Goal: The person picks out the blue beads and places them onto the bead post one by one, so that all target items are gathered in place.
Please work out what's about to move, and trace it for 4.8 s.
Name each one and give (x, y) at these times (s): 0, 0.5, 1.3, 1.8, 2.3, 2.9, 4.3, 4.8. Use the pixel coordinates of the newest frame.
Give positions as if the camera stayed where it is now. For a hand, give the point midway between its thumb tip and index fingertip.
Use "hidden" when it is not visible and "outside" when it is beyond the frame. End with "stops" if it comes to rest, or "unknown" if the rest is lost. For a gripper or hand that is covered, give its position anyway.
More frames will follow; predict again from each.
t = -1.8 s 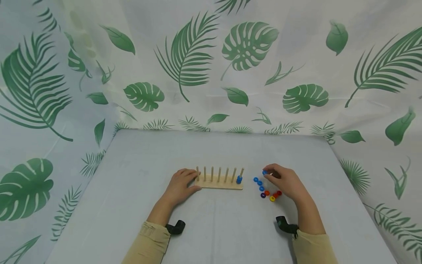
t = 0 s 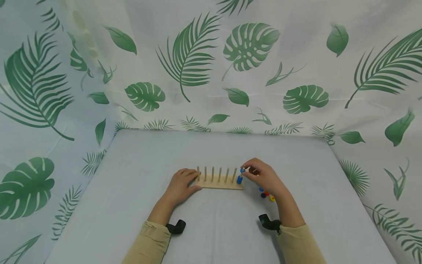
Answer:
blue bead: (261, 189) (261, 189) (261, 189) (261, 189) (261, 189) (261, 189) (265, 182) (266, 180)
right hand: (249, 171) (247, 175) (246, 177) (248, 175) (261, 172) (270, 180) stops

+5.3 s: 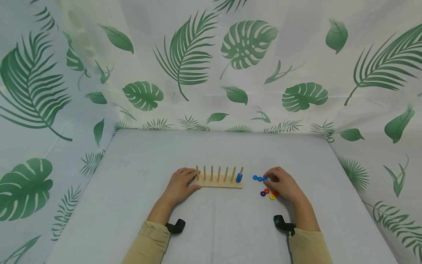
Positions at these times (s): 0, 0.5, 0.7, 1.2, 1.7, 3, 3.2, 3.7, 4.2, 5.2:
blue bead: (265, 178) (266, 175) (266, 173) (262, 169) (256, 165) (242, 169) (242, 169) (240, 174) stops
right hand: (271, 179) (272, 176) (273, 174) (268, 169) (261, 165) (247, 171) (247, 172) (247, 174) (247, 175) (267, 173)

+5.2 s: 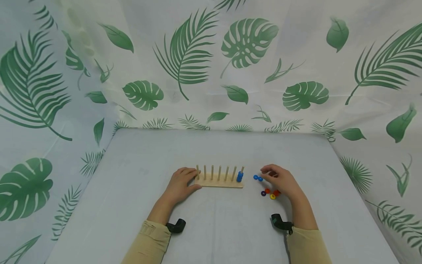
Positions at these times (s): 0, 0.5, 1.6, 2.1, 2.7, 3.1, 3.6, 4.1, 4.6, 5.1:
blue bead: (260, 179) (260, 179) (261, 177) (262, 175) (261, 170) (257, 168) (248, 165) (243, 167) (241, 171) (241, 172)
right hand: (267, 173) (268, 177) (268, 177) (269, 176) (266, 171) (262, 168) (254, 165) (249, 168) (247, 172) (261, 168)

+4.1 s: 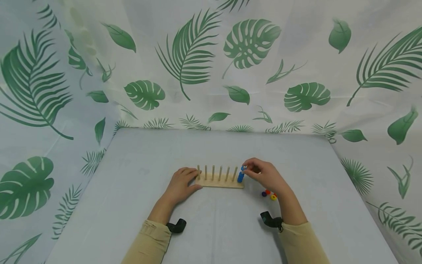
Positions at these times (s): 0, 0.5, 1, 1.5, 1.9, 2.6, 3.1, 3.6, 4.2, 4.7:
blue bead: (256, 178) (256, 178) (256, 178) (256, 178) (256, 177) (256, 177) (256, 170) (255, 166) (250, 166) (245, 166)
right hand: (250, 169) (248, 172) (262, 169) (263, 176) (263, 177) (263, 177) (263, 171) (262, 167) (255, 165) (251, 166)

